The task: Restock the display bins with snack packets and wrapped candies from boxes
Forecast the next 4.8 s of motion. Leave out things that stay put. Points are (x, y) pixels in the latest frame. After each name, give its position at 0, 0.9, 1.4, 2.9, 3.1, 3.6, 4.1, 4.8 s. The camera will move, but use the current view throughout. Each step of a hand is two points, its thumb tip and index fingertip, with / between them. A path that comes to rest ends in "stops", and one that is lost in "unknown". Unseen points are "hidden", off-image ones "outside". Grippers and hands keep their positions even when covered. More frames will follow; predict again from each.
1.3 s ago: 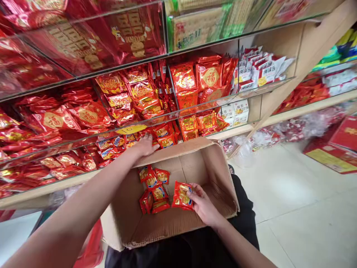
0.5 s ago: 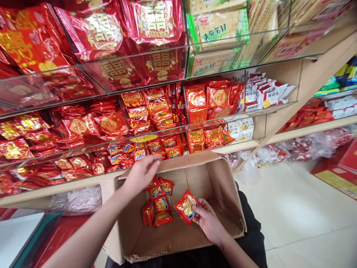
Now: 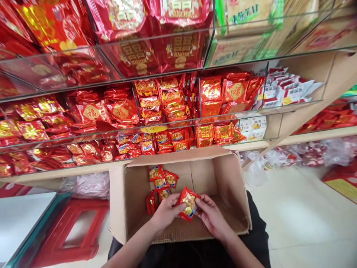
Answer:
red and gold snack packet: (188, 203) (160, 143) hidden (148, 147) stops
red and gold snack packet: (152, 203) (152, 203) (152, 203) (152, 203) (152, 201) (153, 199) (189, 210) (192, 211)
left hand: (188, 206)/(191, 199) (164, 145)/(164, 139) (163, 140)/(165, 136) (171, 171)/(176, 168) (160, 214)/(167, 193) (150, 207)/(159, 197) (183, 210)/(187, 194) (185, 204)/(186, 199)
right hand: (199, 202)/(200, 203) (203, 197)/(201, 198) (204, 195)/(201, 197) (202, 195)/(201, 198) (201, 197)/(199, 198) (201, 198)/(199, 199) (194, 201)/(191, 200) (198, 199)/(197, 200)

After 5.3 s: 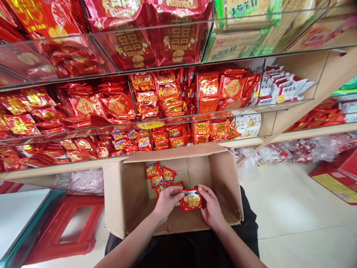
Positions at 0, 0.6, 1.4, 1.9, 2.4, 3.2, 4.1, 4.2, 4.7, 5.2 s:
red and gold snack packet: (191, 199) (192, 204) (167, 145) (168, 142) (172, 137) (176, 131) stops
left hand: (185, 196)/(183, 191) (187, 199)/(186, 188) (163, 150)/(160, 140) (166, 142)/(164, 140) unknown

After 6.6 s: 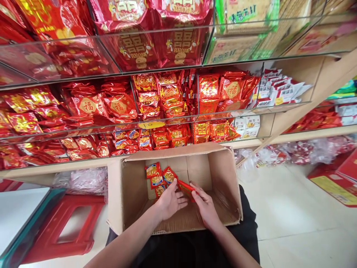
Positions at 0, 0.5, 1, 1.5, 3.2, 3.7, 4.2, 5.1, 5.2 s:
red and gold snack packet: (186, 187) (187, 186) (189, 184) (167, 140) hidden (166, 134) stops
left hand: (176, 180)/(186, 185) (181, 180)/(191, 180) (189, 190)/(188, 185) (167, 139)/(164, 137) unknown
right hand: (194, 194)/(190, 185) (192, 195)/(193, 186) (199, 190)/(197, 190) stops

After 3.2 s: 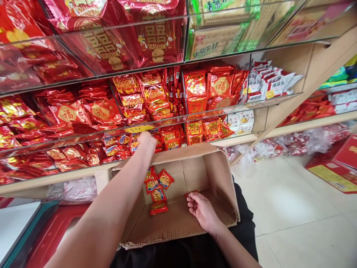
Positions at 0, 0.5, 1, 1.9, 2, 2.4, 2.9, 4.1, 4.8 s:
red and gold snack packet: hidden (158, 138) (158, 138) (156, 139) (158, 138) (151, 140) stops
red and gold snack packet: (158, 208) (158, 208) (158, 208) (158, 208) (158, 208) (158, 208) (165, 209) (184, 199) (170, 158)

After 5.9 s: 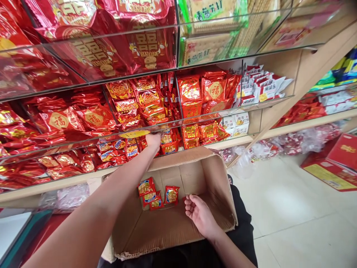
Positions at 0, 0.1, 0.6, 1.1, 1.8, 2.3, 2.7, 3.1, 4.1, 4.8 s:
red and gold snack packet: (172, 195) (172, 195) (172, 195) (172, 195) (172, 195) (172, 195) (172, 195) (172, 195) (170, 200) (183, 208)
left hand: (160, 129)/(160, 129) (162, 131)/(161, 132) (170, 136)/(166, 138) (171, 134)/(165, 136) (169, 139)/(164, 136) (165, 140)/(157, 131) (171, 144)/(167, 132) (171, 143)/(169, 134) (168, 203)/(170, 198) (175, 203)/(182, 203)
right hand: (193, 197)/(190, 198) (192, 197)/(190, 198) (192, 197)/(190, 198) (193, 195)/(192, 196) (193, 195)/(192, 196) (192, 196)/(191, 197) (192, 196)/(190, 197) (192, 197)/(191, 198) (187, 200)/(188, 198) (188, 199)/(184, 202)

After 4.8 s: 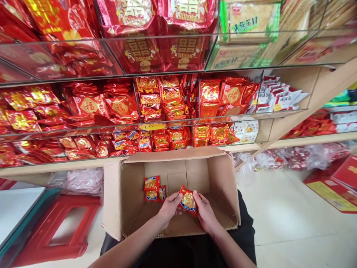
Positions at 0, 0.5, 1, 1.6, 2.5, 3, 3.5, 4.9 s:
red and gold snack packet: (189, 201) (173, 171) (162, 138) (161, 136) (159, 134) stops
red and gold snack packet: (152, 183) (152, 183) (152, 183) (152, 183) (152, 183) (155, 185) (184, 199) (185, 206)
left hand: (183, 194)/(188, 196) (168, 175)/(167, 168) (161, 137)/(160, 136) unknown

